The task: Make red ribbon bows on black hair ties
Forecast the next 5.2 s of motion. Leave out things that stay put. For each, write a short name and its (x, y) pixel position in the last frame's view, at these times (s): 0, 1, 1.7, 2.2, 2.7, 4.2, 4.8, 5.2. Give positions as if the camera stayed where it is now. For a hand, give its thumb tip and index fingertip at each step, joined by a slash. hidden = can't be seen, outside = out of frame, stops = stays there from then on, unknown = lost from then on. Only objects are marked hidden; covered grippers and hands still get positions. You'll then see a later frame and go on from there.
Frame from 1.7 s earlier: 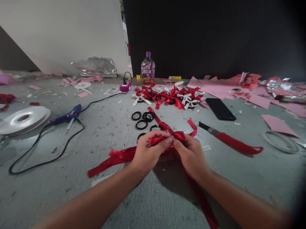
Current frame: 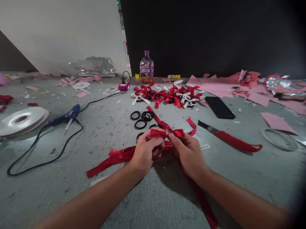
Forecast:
red ribbon bow: (167, 134) (170, 136) (170, 135) (171, 135) (171, 135) (171, 136) (171, 136) (174, 132)
left hand: (164, 138)/(164, 134) (163, 131)/(158, 132) (166, 131)/(159, 133) (165, 133)/(165, 131) (167, 136)/(163, 135) (167, 138)/(155, 135) (167, 136)/(161, 129) (167, 134)/(161, 133)
right hand: (170, 134)/(169, 143) (179, 130)/(182, 142) (179, 130)/(181, 141) (178, 131)/(178, 141) (178, 131)/(180, 142) (178, 132)/(177, 141) (178, 131)/(180, 143) (182, 128)/(185, 140)

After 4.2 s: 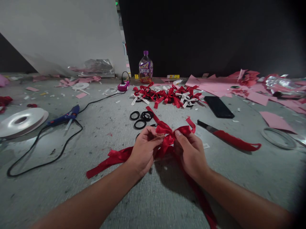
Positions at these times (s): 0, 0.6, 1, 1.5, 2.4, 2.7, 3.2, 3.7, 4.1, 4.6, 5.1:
red ribbon bow: (170, 135) (170, 136) (173, 132) (174, 132) (173, 133) (170, 134) (165, 138) (156, 156) (159, 155) (114, 166) (158, 168)
left hand: (166, 138)/(155, 135) (166, 136)/(160, 129) (166, 134)/(161, 133) (168, 136)/(162, 137) (158, 132)/(160, 131) (170, 138)/(171, 133) (172, 137)/(173, 142) (166, 165)/(165, 177) (160, 165)/(162, 179) (124, 171)/(123, 185) (157, 173)/(153, 166)
right hand: (177, 132)/(176, 140) (176, 131)/(179, 142) (180, 128)/(184, 139) (181, 128)/(181, 139) (179, 129)/(178, 138) (173, 134)/(168, 135) (169, 142)/(160, 135) (159, 160)/(155, 161) (162, 149)/(167, 162) (171, 135)/(169, 135) (171, 134)/(168, 133)

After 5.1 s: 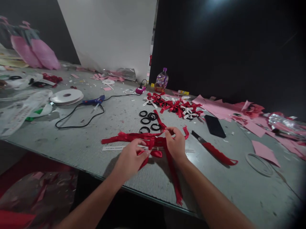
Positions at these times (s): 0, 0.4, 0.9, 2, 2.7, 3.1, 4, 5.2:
red-handled knife: (213, 149) (213, 149) (213, 149) (211, 146) (184, 91) (182, 95) (173, 99) (175, 100)
black hair tie: (152, 116) (152, 116) (156, 116) (165, 113) (160, 93) (162, 97) (162, 94) (165, 97)
left hand: (150, 151)/(148, 148) (141, 127)/(144, 125) (154, 113)/(155, 112) (173, 108)/(170, 113) (166, 77)/(160, 85) (167, 83)/(162, 89) (166, 82)/(158, 87) (168, 85)/(160, 90)
right hand: (167, 131)/(166, 130) (169, 130)/(167, 130) (167, 128)/(169, 125) (197, 137)/(203, 131) (165, 84)/(172, 89) (167, 90)/(167, 94) (165, 93)/(173, 103) (167, 94)/(175, 105)

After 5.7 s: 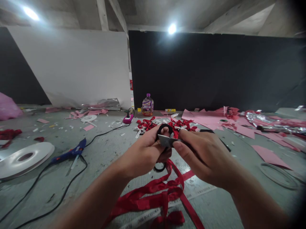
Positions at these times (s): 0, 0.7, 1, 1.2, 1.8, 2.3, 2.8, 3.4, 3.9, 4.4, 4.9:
red-handled knife: (181, 144) (182, 141) (181, 141) (181, 141) (183, 142) (185, 141) (186, 143) (187, 148) (189, 148) (188, 152) (192, 142)
black hair tie: (165, 134) (166, 134) (166, 135) (167, 136) (166, 136) (162, 134) (165, 136) (167, 140) (166, 142) (169, 145) (164, 137)
left hand: (173, 134)/(167, 143) (174, 141)/(170, 143) (174, 144)/(168, 140) (173, 142)/(168, 139) (175, 136)/(167, 143) (174, 136)/(163, 143) (173, 139)/(164, 145) (175, 144)/(163, 151) (176, 145)/(164, 154) (180, 149)/(166, 156) (172, 138)/(163, 145)
right hand: (173, 144)/(188, 153) (176, 141)/(189, 149) (174, 142)/(188, 150) (174, 142)/(187, 150) (176, 141)/(189, 150) (178, 137)/(188, 150) (180, 135)/(190, 152) (179, 135)/(192, 154) (180, 135)/(196, 154) (179, 137)/(194, 154) (184, 130)/(197, 149)

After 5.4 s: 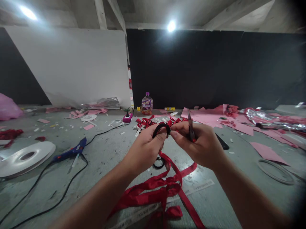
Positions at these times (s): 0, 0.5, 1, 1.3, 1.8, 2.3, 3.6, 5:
red-handled knife: (192, 133) (190, 135) (187, 146) (191, 151) (187, 138) (182, 136) (185, 130) (174, 135)
black hair tie: (162, 132) (162, 131) (160, 134) (168, 140) (162, 131) (161, 134) (155, 131) (154, 130)
left hand: (168, 129)/(162, 142) (173, 133)/(170, 132) (169, 128)/(166, 134) (164, 121)/(165, 142) (165, 127)/(161, 136) (164, 126)/(164, 136) (165, 129)/(166, 131) (163, 129)/(165, 132)
right hand: (172, 134)/(169, 135) (171, 133)/(173, 137) (170, 141)/(167, 135) (177, 138)/(168, 137) (169, 135)/(167, 134) (166, 134)/(164, 139) (169, 128)/(176, 139) (169, 134)/(174, 143)

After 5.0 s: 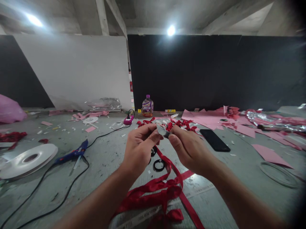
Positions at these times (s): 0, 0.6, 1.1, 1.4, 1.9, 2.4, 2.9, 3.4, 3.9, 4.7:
red-handled knife: (174, 137) (175, 137) (175, 137) (175, 137) (176, 137) (176, 137) (176, 137) (182, 141) (176, 139) (174, 136)
black hair tie: (154, 132) (154, 133) (154, 132) (154, 132) (156, 132) (162, 131) (164, 130) (166, 130) (164, 129) (166, 131)
left hand: (163, 131)/(165, 134) (164, 132)/(168, 129) (163, 131)/(165, 128) (163, 131)/(166, 127) (163, 131)/(166, 128) (164, 132)/(167, 128) (165, 132)/(168, 128) (167, 133)/(169, 127) (166, 130)/(168, 131) (168, 131)/(169, 134)
right hand: (168, 136)/(174, 145) (169, 133)/(173, 144) (168, 133)/(173, 145) (169, 133)/(173, 145) (170, 133)/(174, 144) (169, 133)/(174, 145) (173, 131)/(176, 146) (181, 125)/(177, 147) (174, 131)/(175, 148) (174, 132)/(172, 147)

